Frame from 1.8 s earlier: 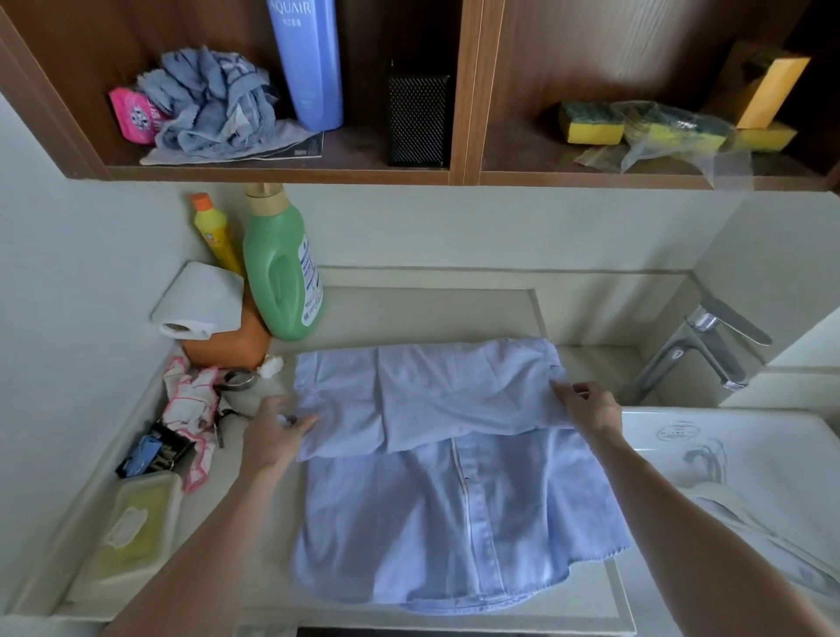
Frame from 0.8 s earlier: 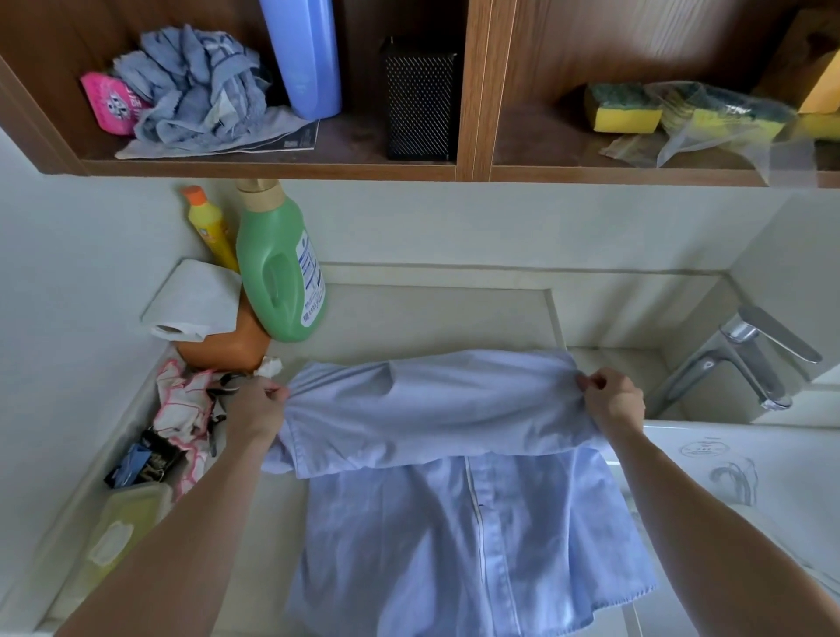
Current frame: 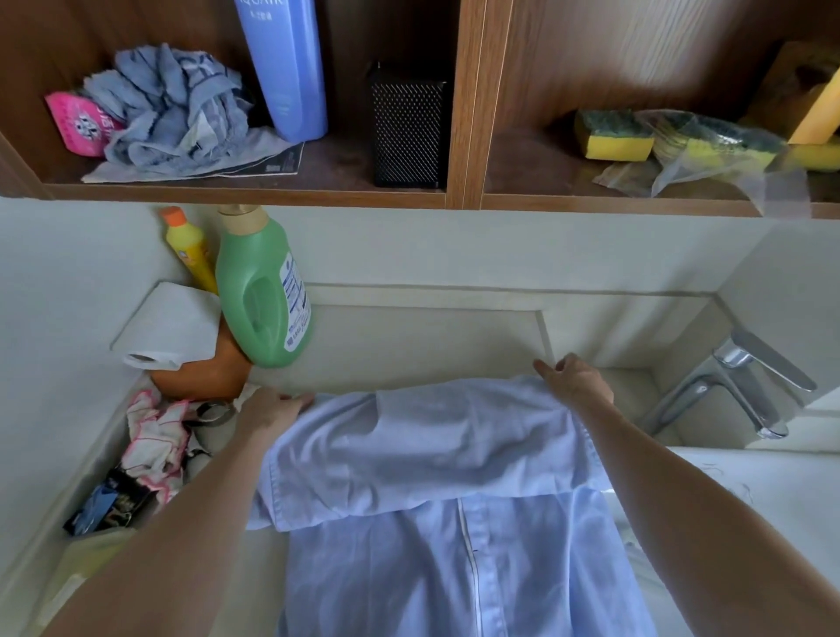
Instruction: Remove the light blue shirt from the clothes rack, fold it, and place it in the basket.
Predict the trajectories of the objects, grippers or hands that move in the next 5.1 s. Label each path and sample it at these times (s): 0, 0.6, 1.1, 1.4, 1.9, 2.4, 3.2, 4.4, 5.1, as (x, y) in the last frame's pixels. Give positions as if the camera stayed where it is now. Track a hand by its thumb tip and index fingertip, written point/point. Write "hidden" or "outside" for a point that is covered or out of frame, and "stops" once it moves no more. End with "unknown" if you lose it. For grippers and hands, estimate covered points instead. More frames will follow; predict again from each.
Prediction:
light blue shirt: (446, 506) (435, 501) (441, 512) (435, 504) (436, 499) (444, 405) (435, 440) (427, 443) (436, 439)
left hand: (314, 392)/(303, 416) (263, 375)/(267, 397) (319, 422)/(278, 395) (293, 403)/(287, 394) (321, 428)/(312, 392) (277, 392)/(294, 382) (315, 405)/(294, 427) (300, 386)/(287, 410) (284, 402)/(283, 408)
right hand: (537, 362)/(556, 373) (578, 365)/(583, 374) (532, 390)/(543, 364) (518, 407)/(523, 382) (533, 412)/(537, 383) (602, 372)/(584, 356) (560, 396)/(569, 402) (547, 381)/(556, 391) (596, 392)/(601, 401)

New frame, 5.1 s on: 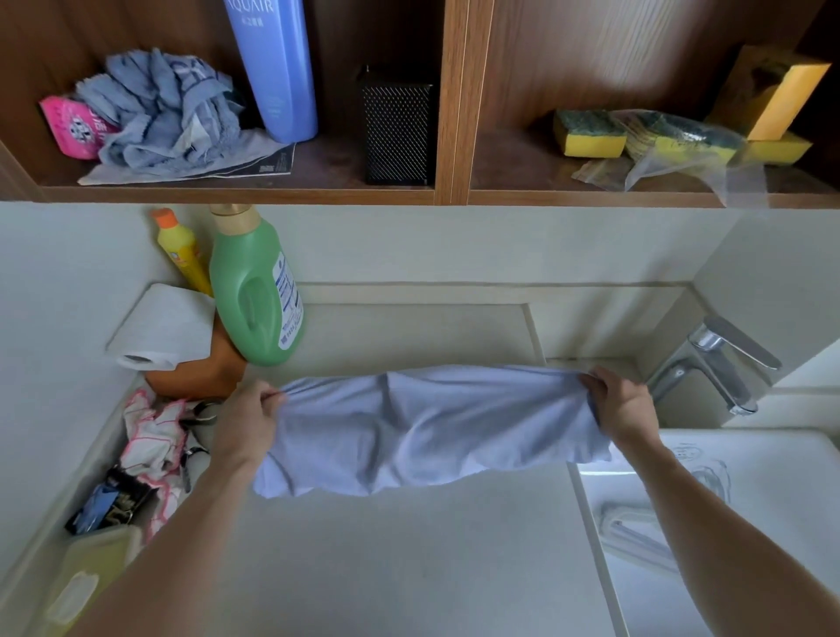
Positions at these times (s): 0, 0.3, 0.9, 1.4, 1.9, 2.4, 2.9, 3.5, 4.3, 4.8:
light blue shirt: (430, 428) (432, 432) (424, 435) (428, 462) (429, 468) (422, 467) (419, 465) (421, 476) (425, 478) (436, 490)
left hand: (281, 398)/(279, 404) (276, 411)/(280, 413) (333, 420)/(315, 393) (353, 405)/(330, 405) (336, 418)/(332, 425) (322, 413)/(306, 436) (323, 426)/(304, 447) (347, 458)/(340, 429) (408, 453)/(381, 408) (399, 416)/(396, 342)
right hand: (581, 378)/(586, 387) (597, 393)/(593, 388) (518, 400)/(531, 377) (437, 384)/(438, 376) (456, 380)/(467, 384) (515, 377)/(521, 381) (545, 357)/(560, 356) (536, 412)/(547, 395) (441, 460)/(479, 400) (457, 390)/(474, 338)

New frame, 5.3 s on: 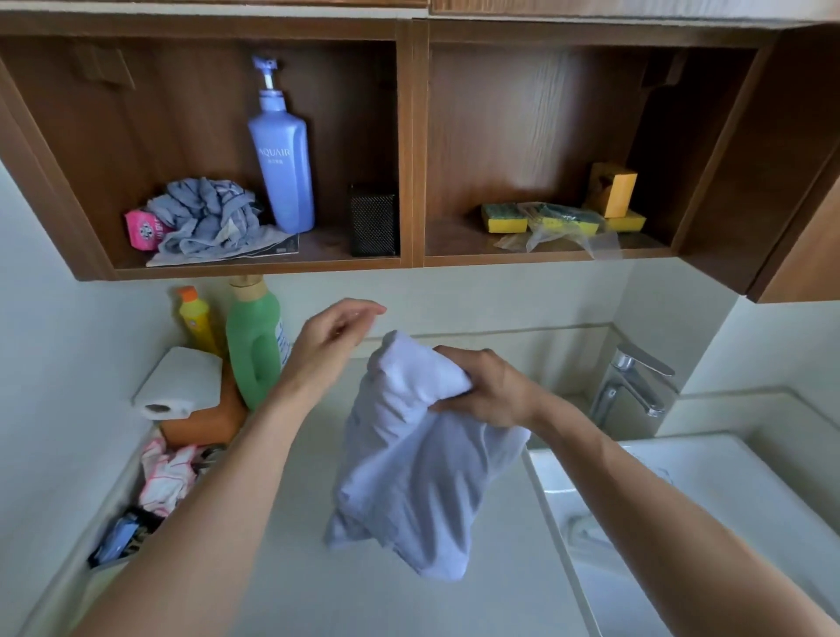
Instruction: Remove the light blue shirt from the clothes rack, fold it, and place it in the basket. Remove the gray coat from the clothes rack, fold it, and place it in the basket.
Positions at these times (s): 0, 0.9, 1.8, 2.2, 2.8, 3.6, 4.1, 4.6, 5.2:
light blue shirt: (417, 457) outside outside outside outside outside stops
left hand: (379, 316)/(387, 313) (674, 589)/(644, 547) outside outside outside outside unknown
right hand: (429, 403)/(425, 371) (838, 590)/outside outside outside outside outside unknown

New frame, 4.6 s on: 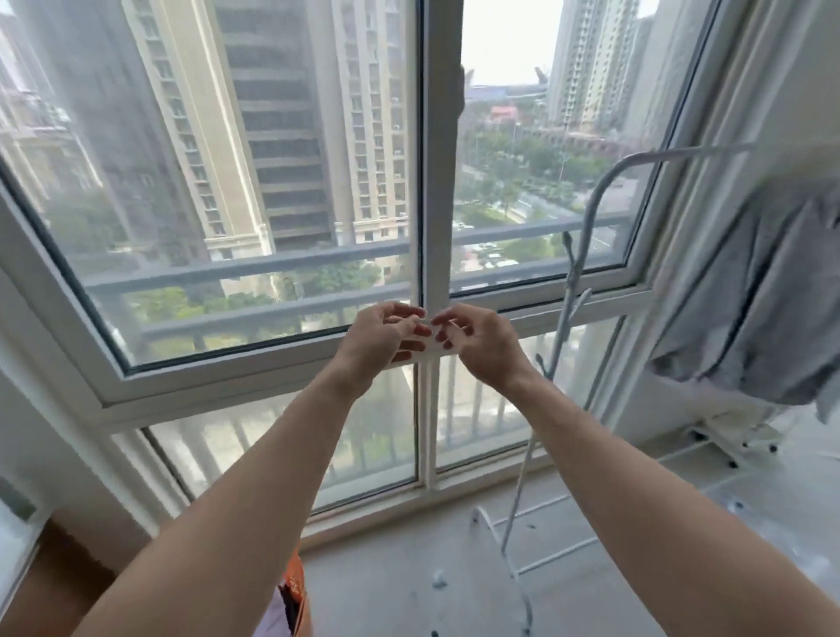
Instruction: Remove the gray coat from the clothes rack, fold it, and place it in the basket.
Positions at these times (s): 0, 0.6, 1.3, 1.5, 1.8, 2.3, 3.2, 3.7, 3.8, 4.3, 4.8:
gray hooded coat: (768, 296) (768, 296) (768, 296) (768, 296) (789, 295) (779, 286) (664, 377) (510, 562) (467, 604) outside outside
white clothes hanger: hidden outside outside outside outside outside (803, 262) (637, 433) (557, 481) outside hidden
left hand: (415, 320)/(424, 317) (726, 276)/(727, 276) (815, 199)/(810, 203) (820, 187)/(807, 189) (823, 191)/(805, 177) outside/(816, 171) (751, 326)/(722, 302) outside/(523, 633) outside unknown
right hand: (449, 326)/(433, 326) (767, 283)/(750, 281) outside outside outside outside (796, 254)/(788, 263) (627, 428)/(620, 432) (543, 471)/(543, 471) outside unknown

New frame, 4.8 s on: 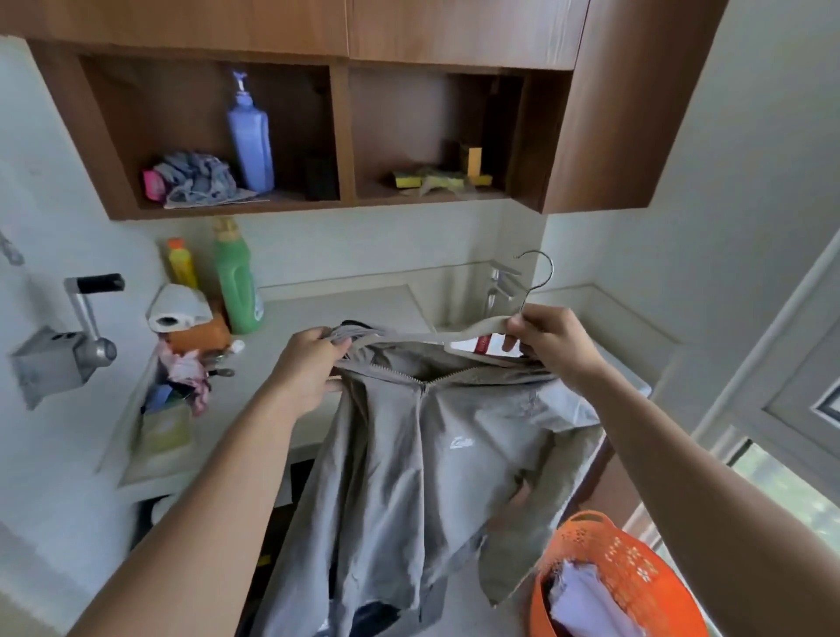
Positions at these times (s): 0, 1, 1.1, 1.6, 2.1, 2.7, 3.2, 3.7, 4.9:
gray hooded coat: (420, 479) (450, 415) (442, 416) (416, 425) (375, 452) (372, 400) (355, 360) (359, 392) (360, 375)
white clothes hanger: (505, 328) (555, 300) (550, 314) hidden hidden hidden hidden hidden hidden
left hand: (346, 344)/(354, 346) (426, 286)/(426, 284) (418, 287)/(417, 287) (370, 294)/(369, 291) (270, 330)/(262, 315) (302, 329)/(302, 316) (285, 265)/(283, 250) (301, 311)/(301, 311) (295, 284)/(291, 296)
right hand: (511, 321)/(519, 344) (554, 298)/(553, 303) (552, 303)/(555, 302) (470, 312)/(471, 345) (420, 335)/(394, 335) (444, 269)/(421, 270) (414, 233)/(396, 227) (398, 280)/(393, 279) (396, 274)/(387, 264)

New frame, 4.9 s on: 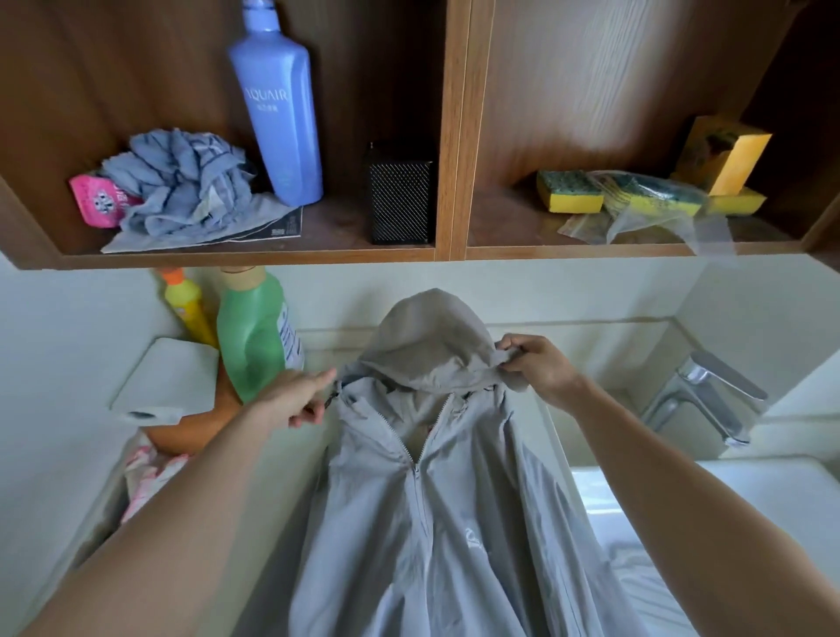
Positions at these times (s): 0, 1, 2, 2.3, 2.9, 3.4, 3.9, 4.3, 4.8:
gray hooded coat: (427, 499) (434, 491) (425, 599) (423, 550) (412, 507) (408, 486) (408, 482) (406, 494) (431, 535)
left hand: (336, 374)/(327, 394) (380, 383)/(359, 382) (342, 513)/(297, 477) (329, 425)/(320, 417) (386, 469)/(370, 412) (374, 383)/(373, 366) (373, 407)/(357, 379) (381, 446)/(365, 428) (443, 509)/(440, 461)
right hand: (514, 374)/(503, 363) (523, 378)/(519, 370) (485, 491)/(516, 460) (492, 440)/(509, 433) (442, 441)/(447, 413) (408, 401)/(404, 380) (476, 379)/(497, 362) (443, 431)/(458, 408) (596, 569)/(616, 557)

